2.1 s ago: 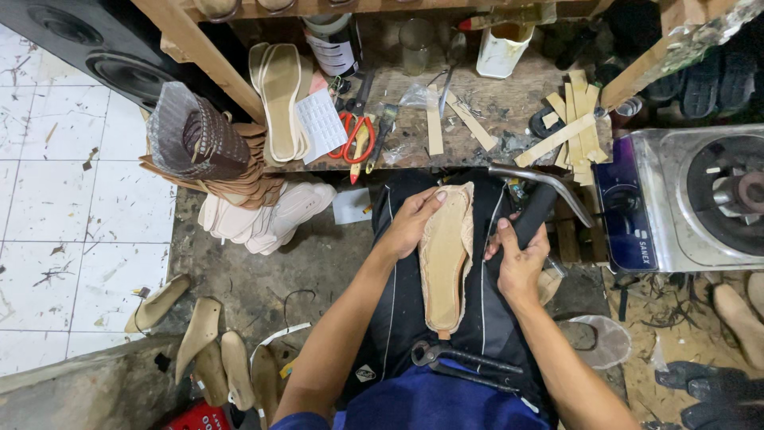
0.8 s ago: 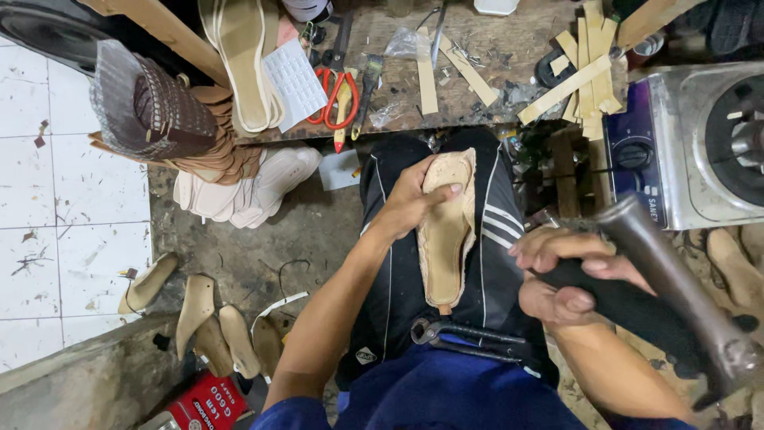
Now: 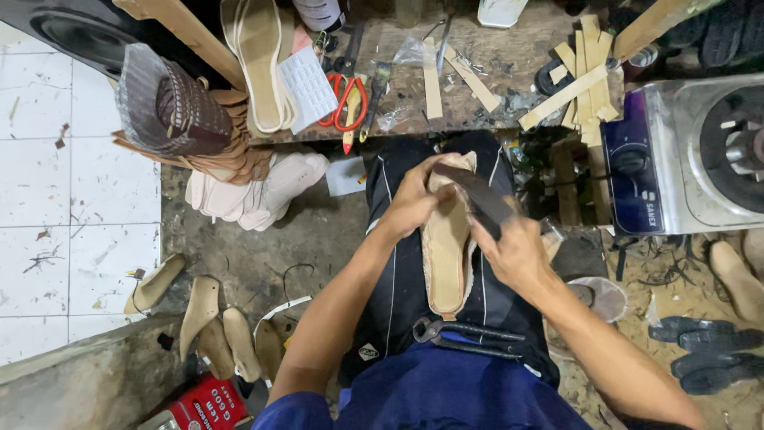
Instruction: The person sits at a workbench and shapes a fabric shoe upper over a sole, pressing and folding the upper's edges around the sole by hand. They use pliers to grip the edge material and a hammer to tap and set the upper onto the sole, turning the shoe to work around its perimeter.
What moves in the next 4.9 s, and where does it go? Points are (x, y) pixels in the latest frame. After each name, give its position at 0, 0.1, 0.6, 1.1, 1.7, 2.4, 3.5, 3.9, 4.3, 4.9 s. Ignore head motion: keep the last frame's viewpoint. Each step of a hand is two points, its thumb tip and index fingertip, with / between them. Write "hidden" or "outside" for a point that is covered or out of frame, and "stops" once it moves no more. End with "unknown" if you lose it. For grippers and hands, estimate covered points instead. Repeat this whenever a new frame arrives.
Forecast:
beige lace shoe on a last: (448, 239) (448, 241) (451, 243) (450, 243) (451, 243) (447, 248) (451, 202) (450, 228) (458, 262) (437, 224)
black-handled hammer: (487, 215) (490, 201) (508, 207) (478, 221) (483, 228) (498, 93) (516, 113) stops
left hand: (458, 191)/(458, 159) (459, 190)/(461, 159) (412, 146)/(466, 159) (412, 146)/(466, 158) (415, 149)/(467, 161) (457, 212)/(451, 192) (438, 252)/(429, 187) (434, 273)/(426, 217) (439, 293)/(439, 241) (425, 262)/(421, 210)
right hand: (472, 224)/(488, 206) (481, 218)/(492, 195) (489, 222)/(497, 198) (472, 237)/(498, 224) (475, 242)/(488, 216) (500, 116)/(519, 97) (430, 304)/(484, 253) (489, 269)/(609, 190) (487, 256)/(589, 139) (505, 233)/(595, 140)

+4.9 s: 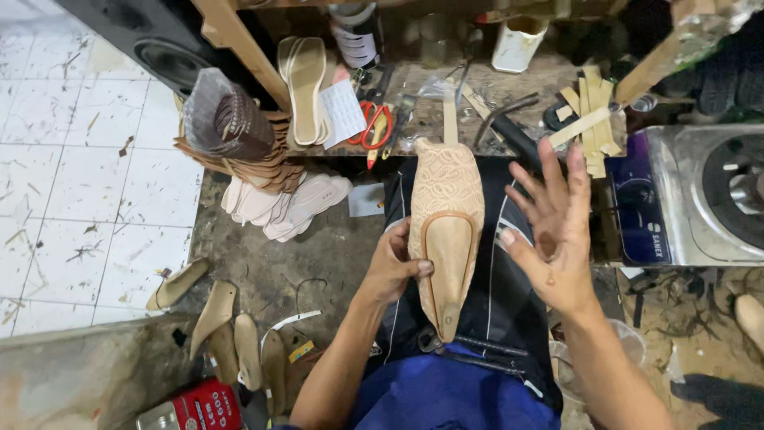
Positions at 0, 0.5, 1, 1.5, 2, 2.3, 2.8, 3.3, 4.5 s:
beige lace shoe on a last: (446, 233) (427, 205) (429, 207) (445, 241) (461, 167) (451, 169) (450, 162) (428, 165) (471, 167)
dark metal pincer pliers: (468, 350) (468, 350) (468, 350) (468, 350) (454, 350) (502, 302) (533, 156) (480, 126) (514, 184)
left hand: (433, 266)/(433, 221) (416, 236)/(412, 200) (420, 241)/(415, 198) (410, 195)/(415, 160) (459, 155)/(445, 126) (449, 158)/(425, 124) (434, 153)/(424, 118) (417, 150)/(407, 130) (462, 165)/(477, 135)
right hand: (504, 232)/(578, 149) (462, 297)/(476, 246) (453, 312)/(466, 264) (504, 272)/(453, 268) (451, 357)/(455, 338) (506, 284)/(486, 292) (487, 181)/(520, 168) (443, 149)/(466, 136) (504, 213)/(530, 197)

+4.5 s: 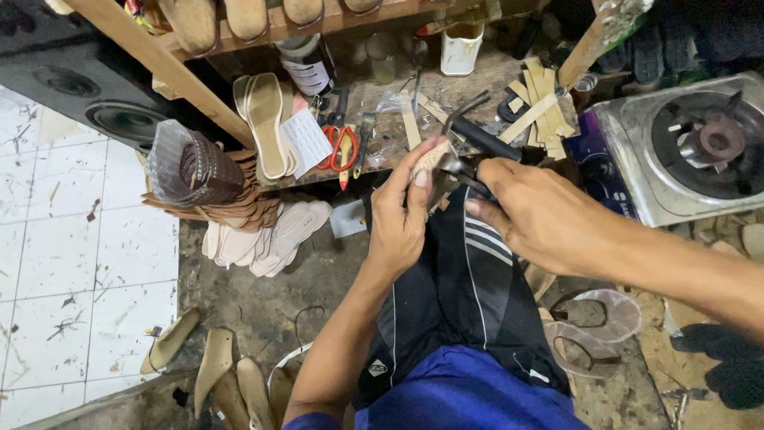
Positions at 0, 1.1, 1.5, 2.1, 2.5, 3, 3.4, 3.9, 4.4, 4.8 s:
beige lace shoe on a last: (433, 173) (429, 165) (434, 170) (413, 177) (426, 183) (411, 182) (420, 188) (411, 186) (422, 192) (415, 191)
dark metal pincer pliers: (475, 183) (469, 180) (485, 182) (448, 184) (478, 195) (443, 190) (469, 206) (440, 198) (457, 209) (440, 211)
left hand: (425, 172)/(434, 142) (422, 158)/(416, 101) (427, 176)/(410, 108) (415, 155)/(400, 99) (415, 172)/(398, 101) (405, 161)/(384, 102) (408, 179)/(390, 104) (403, 175)/(384, 116) (404, 196)/(388, 122) (401, 186)/(387, 127)
right hand: (473, 211)/(493, 191) (496, 198)/(483, 178) (470, 213)/(479, 202) (455, 194)/(457, 180) (448, 218)/(459, 211) (440, 197)/(447, 180) (443, 226)/(451, 220) (440, 208)/(445, 189) (442, 236)/(454, 224) (431, 223)/(440, 213)

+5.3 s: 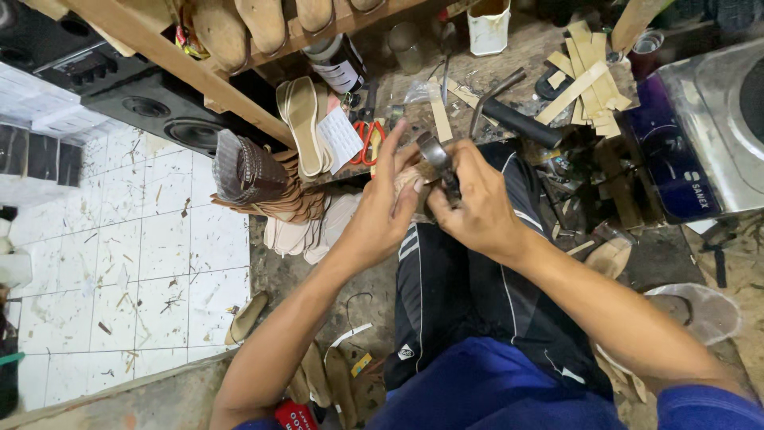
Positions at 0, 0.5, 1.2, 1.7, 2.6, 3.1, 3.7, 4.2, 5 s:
beige lace shoe on a last: (414, 179) (432, 191) (425, 193) (420, 197) (422, 204) (420, 206) (424, 207) (423, 208) (421, 218)
dark metal pincer pliers: (446, 177) (463, 235) (445, 230) (432, 243) (428, 258) (430, 266) (430, 267) (421, 262) (436, 293)
left hand: (414, 190)/(400, 123) (413, 216)/(399, 148) (399, 218)/(396, 157) (395, 227)/(397, 173) (397, 242)/(400, 195) (390, 249)/(399, 204) (394, 250)/(405, 211) (389, 255)/(398, 210) (380, 274)/(390, 222)
right hand: (433, 185)/(443, 159) (453, 262)/(444, 247) (440, 255)/(452, 243) (427, 265)/(437, 260) (421, 274)/(438, 265) (423, 282)/(434, 276) (426, 291)/(441, 274) (445, 280)/(441, 267) (421, 302)/(418, 306)

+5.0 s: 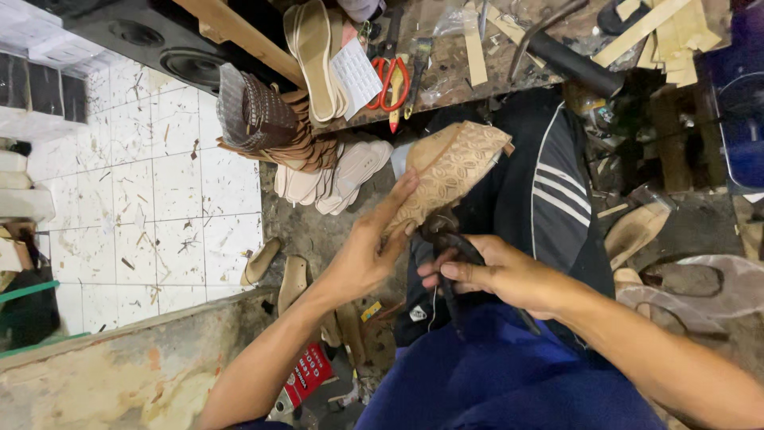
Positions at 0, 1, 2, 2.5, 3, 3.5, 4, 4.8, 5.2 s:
beige lace shoe on a last: (449, 173) (452, 180) (458, 180) (453, 181) (454, 179) (453, 178) (452, 175) (490, 141) (500, 141)
black-handled hammer: (567, 62) (567, 62) (567, 62) (567, 62) (567, 62) (567, 62) (567, 62) outside (554, 215)
dark metal pincer pliers: (460, 257) (468, 253) (460, 243) (444, 249) (438, 248) (435, 248) (458, 314) stops
left hand: (400, 233)/(414, 177) (411, 238)/(420, 185) (410, 232)/(427, 184) (412, 233)/(416, 187) (413, 235)/(413, 189) (421, 227)/(416, 185) (386, 203)/(397, 172) (434, 179)/(444, 144) (447, 181)/(453, 144)
right hand: (443, 266)/(439, 269) (460, 276)/(464, 265) (452, 269)/(460, 254) (448, 262)/(460, 253) (440, 261)/(455, 251) (439, 270)/(452, 258) (568, 143)/(556, 141) (637, 47)/(644, 38) (503, 226)/(509, 220)

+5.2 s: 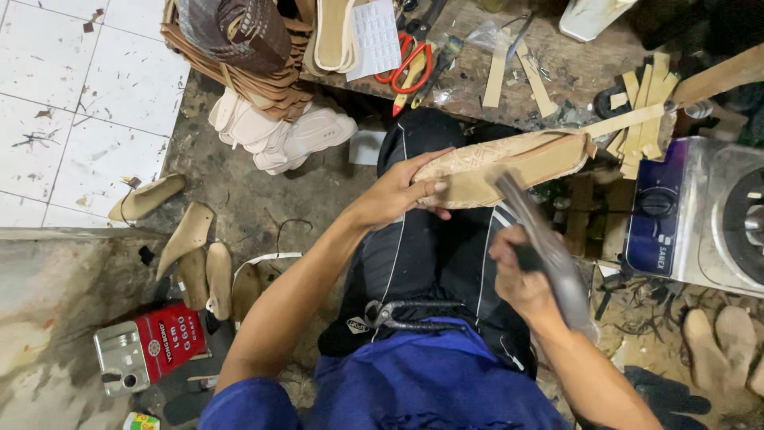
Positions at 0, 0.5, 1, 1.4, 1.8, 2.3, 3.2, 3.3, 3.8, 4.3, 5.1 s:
beige lace shoe on a last: (501, 170) (505, 166) (504, 152) (460, 208) (466, 229) (460, 239) (462, 242) (462, 242) (460, 242) stops
black-handled hammer: (540, 253) (576, 300) (484, 214) (586, 212) (555, 235) (530, 232) (574, 269) (537, 256) (530, 259) (600, 282) (556, 247)
left hand: (441, 187)/(454, 154) (450, 194)/(458, 156) (455, 189)/(462, 154) (462, 173)/(466, 147) (493, 134)/(512, 170) (487, 129)/(509, 177) (480, 138)/(505, 184) (487, 144)/(506, 184) (486, 139)/(505, 183) (468, 150)/(493, 184) (467, 153)/(497, 182)
right hand: (493, 249)/(499, 245) (550, 301)/(543, 269) (472, 224)/(488, 214) (549, 216)/(549, 224) (531, 233)/(532, 232) (509, 228)/(528, 211) (545, 253)/(540, 248) (523, 254)/(530, 245) (506, 268)/(511, 254) (584, 284)/(557, 290) (540, 248)/(519, 266)

